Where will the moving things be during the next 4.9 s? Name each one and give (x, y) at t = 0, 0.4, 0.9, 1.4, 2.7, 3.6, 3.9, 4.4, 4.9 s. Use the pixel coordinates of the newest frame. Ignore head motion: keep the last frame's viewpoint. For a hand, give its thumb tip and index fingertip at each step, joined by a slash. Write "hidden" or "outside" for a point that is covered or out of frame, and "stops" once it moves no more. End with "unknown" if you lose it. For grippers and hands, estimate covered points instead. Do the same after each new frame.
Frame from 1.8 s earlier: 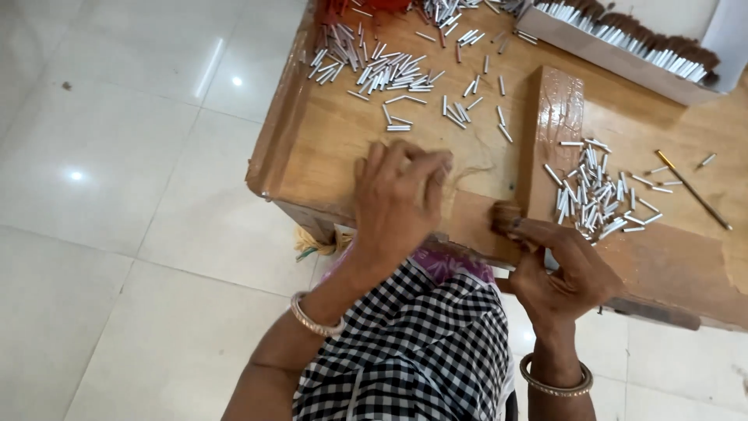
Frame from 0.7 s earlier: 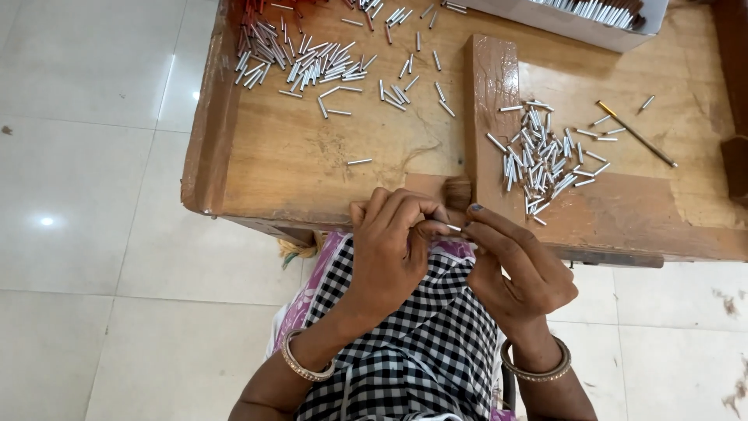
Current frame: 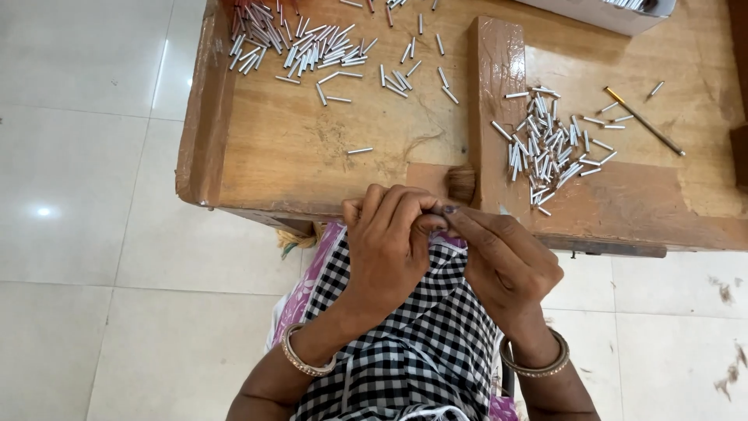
small silver metal tube: (442, 214) (444, 223) (458, 238) hidden hidden hidden hidden hidden hidden
small silver metal tube: (360, 151) (360, 151) (360, 151) (360, 151) (360, 151) (462, 227) (454, 221) (446, 215) (452, 231)
left hand: (437, 211)/(429, 207) (429, 215)/(429, 214) (440, 229)/(441, 232) (448, 209)/(444, 157) (469, 228)/(467, 223) (451, 221)/(448, 220) (444, 215)/(439, 210) (438, 212)/(434, 206) (437, 220)/(437, 222)
right hand: (475, 225)/(458, 209) (474, 223)/(460, 215) (486, 236)/(472, 232) (468, 194)/(468, 187) (495, 218)/(489, 211) (488, 223)/(484, 219) (490, 222)/(476, 213) (477, 224)/(464, 210) (481, 226)/(470, 220)

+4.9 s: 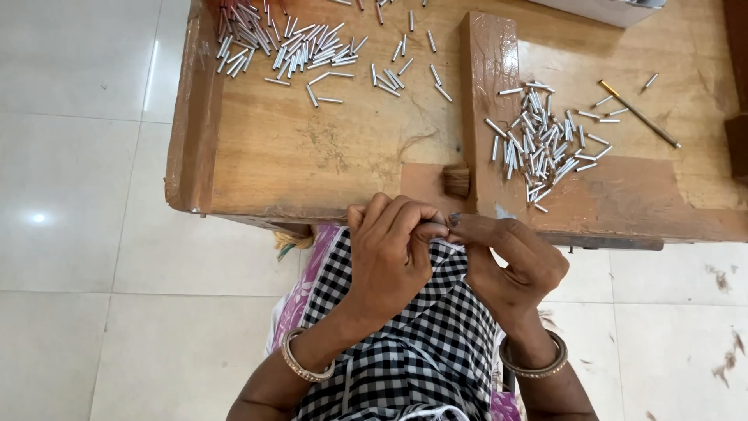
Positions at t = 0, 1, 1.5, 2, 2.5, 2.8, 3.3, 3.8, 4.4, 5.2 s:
small silver metal tube: (330, 101) (330, 101) (330, 101) (330, 101) (330, 101) (330, 111) (458, 228) (449, 222) (438, 219) (436, 232)
left hand: (431, 218)/(431, 220) (442, 198)/(442, 156) (448, 187)/(448, 168) (469, 210)/(465, 201) (451, 215)/(446, 209) (327, 112)/(320, 92) (447, 220)/(446, 218) (430, 215)/(430, 210) (420, 212)/(417, 210) (427, 227)/(424, 228)
right hand: (476, 224)/(464, 218) (461, 189)/(457, 178) (477, 207)/(479, 195) (492, 209)/(487, 196) (478, 213)/(465, 203) (487, 207)/(473, 199) (492, 229)/(483, 217) (481, 233)/(469, 209) (460, 223)/(448, 195) (471, 225)/(457, 222)

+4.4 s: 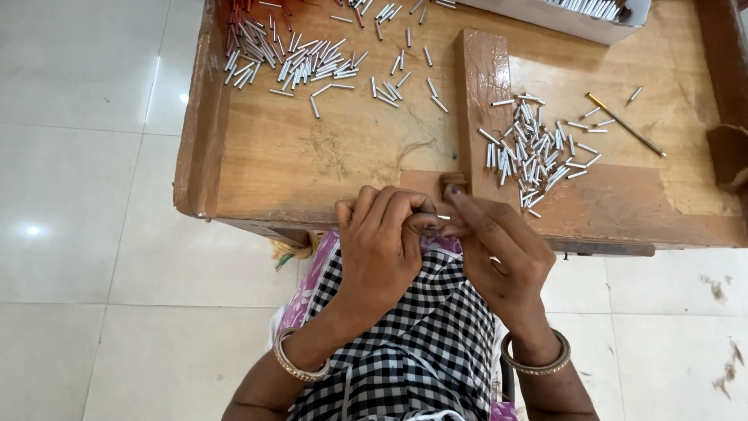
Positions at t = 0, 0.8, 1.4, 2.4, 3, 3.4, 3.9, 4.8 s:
small silver metal tube: (442, 218) (441, 230) (448, 232) (456, 244) (452, 240) (452, 236) (449, 241) hidden
left hand: (424, 212)/(421, 210) (431, 227)/(428, 227) (426, 224)/(431, 229) (431, 237)/(443, 240) (429, 238)/(440, 242) (439, 233)/(442, 229) (422, 233)/(435, 232) (450, 226)/(433, 170)
right hand: (462, 223)/(451, 195) (473, 225)/(459, 222) (466, 232)/(470, 216) (480, 233)/(472, 234) (477, 236)/(466, 240) (472, 232)/(468, 234) (475, 242)/(470, 232) (457, 188)/(459, 180)

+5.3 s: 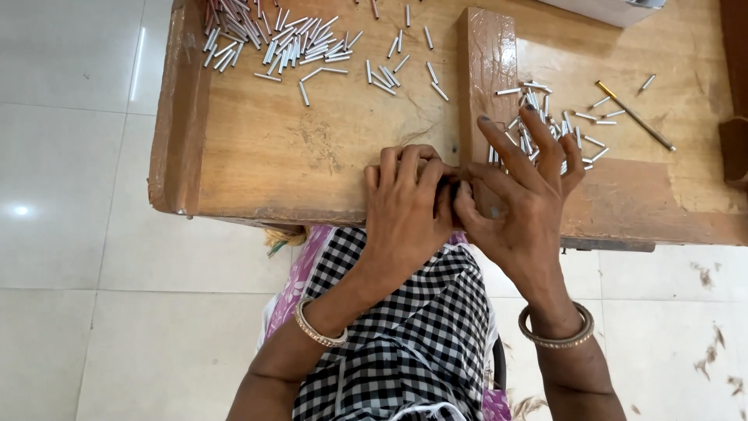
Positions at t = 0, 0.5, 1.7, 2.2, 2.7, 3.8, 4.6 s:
small silver metal tube: (304, 94) (304, 94) (403, 181) (452, 232) (439, 223) hidden hidden
left hand: (446, 189)/(442, 174) (456, 208)/(454, 200) (396, 175)/(395, 170) (429, 224)/(434, 214) (421, 216)/(424, 207) (439, 230)/(428, 176) (458, 207)/(459, 184)
right hand: (463, 188)/(462, 180) (466, 219)/(486, 183) (467, 214)/(465, 210) (489, 221)/(477, 222) (471, 231)/(454, 216) (457, 196)/(457, 182) (475, 215)/(480, 212)

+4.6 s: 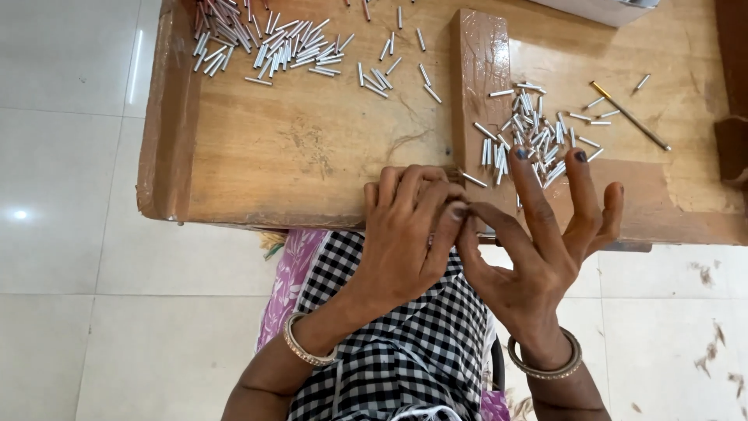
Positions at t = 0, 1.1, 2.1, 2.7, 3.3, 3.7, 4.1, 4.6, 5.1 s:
small silver metal tube: hidden (371, 87) (449, 231) (442, 222) (435, 222) (437, 236) hidden hidden hidden
left hand: (456, 208)/(457, 184) (372, 99)/(375, 78) (432, 224)/(431, 220) (414, 217)/(422, 209) (408, 227)/(418, 220) (415, 230)/(426, 232) (428, 216)/(413, 162) (426, 213)/(417, 153) (439, 190)/(434, 175)
right hand: (474, 215)/(478, 212) (495, 211)/(482, 209) (486, 226)/(475, 225) (471, 227)/(457, 217) (456, 228)/(451, 230) (460, 231)/(453, 234) (504, 183)/(528, 162) (447, 186)/(445, 176) (451, 187)/(452, 177)

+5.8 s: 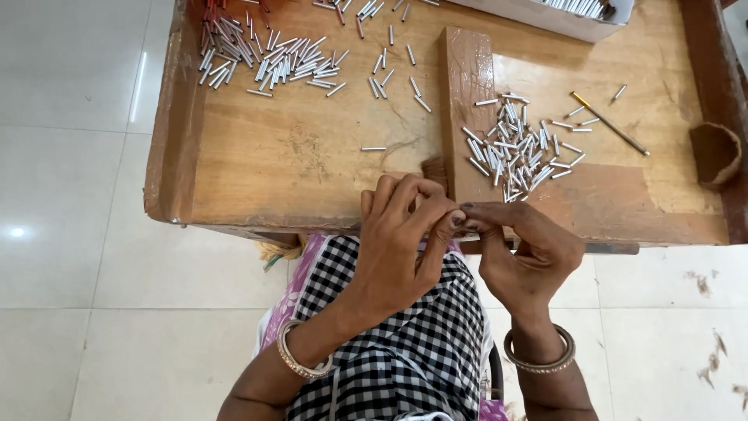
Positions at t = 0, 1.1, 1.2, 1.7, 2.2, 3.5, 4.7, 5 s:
small silver metal tube: (373, 149) (457, 226) (459, 231) (448, 224) (435, 217) hidden hidden hidden
left hand: (455, 219)/(453, 211) (442, 220)/(445, 213) (446, 223)/(445, 219) (428, 215)/(429, 210) (409, 222)/(423, 211) (438, 201)/(435, 183) (453, 231)/(449, 226) (349, 111)/(338, 94)
right hand: (483, 216)/(474, 205) (482, 221)/(480, 223) (480, 223)/(481, 220) (474, 234)/(467, 213) (464, 230)/(452, 212) (446, 201)/(443, 190) (476, 225)/(467, 217) (487, 217)/(478, 214)

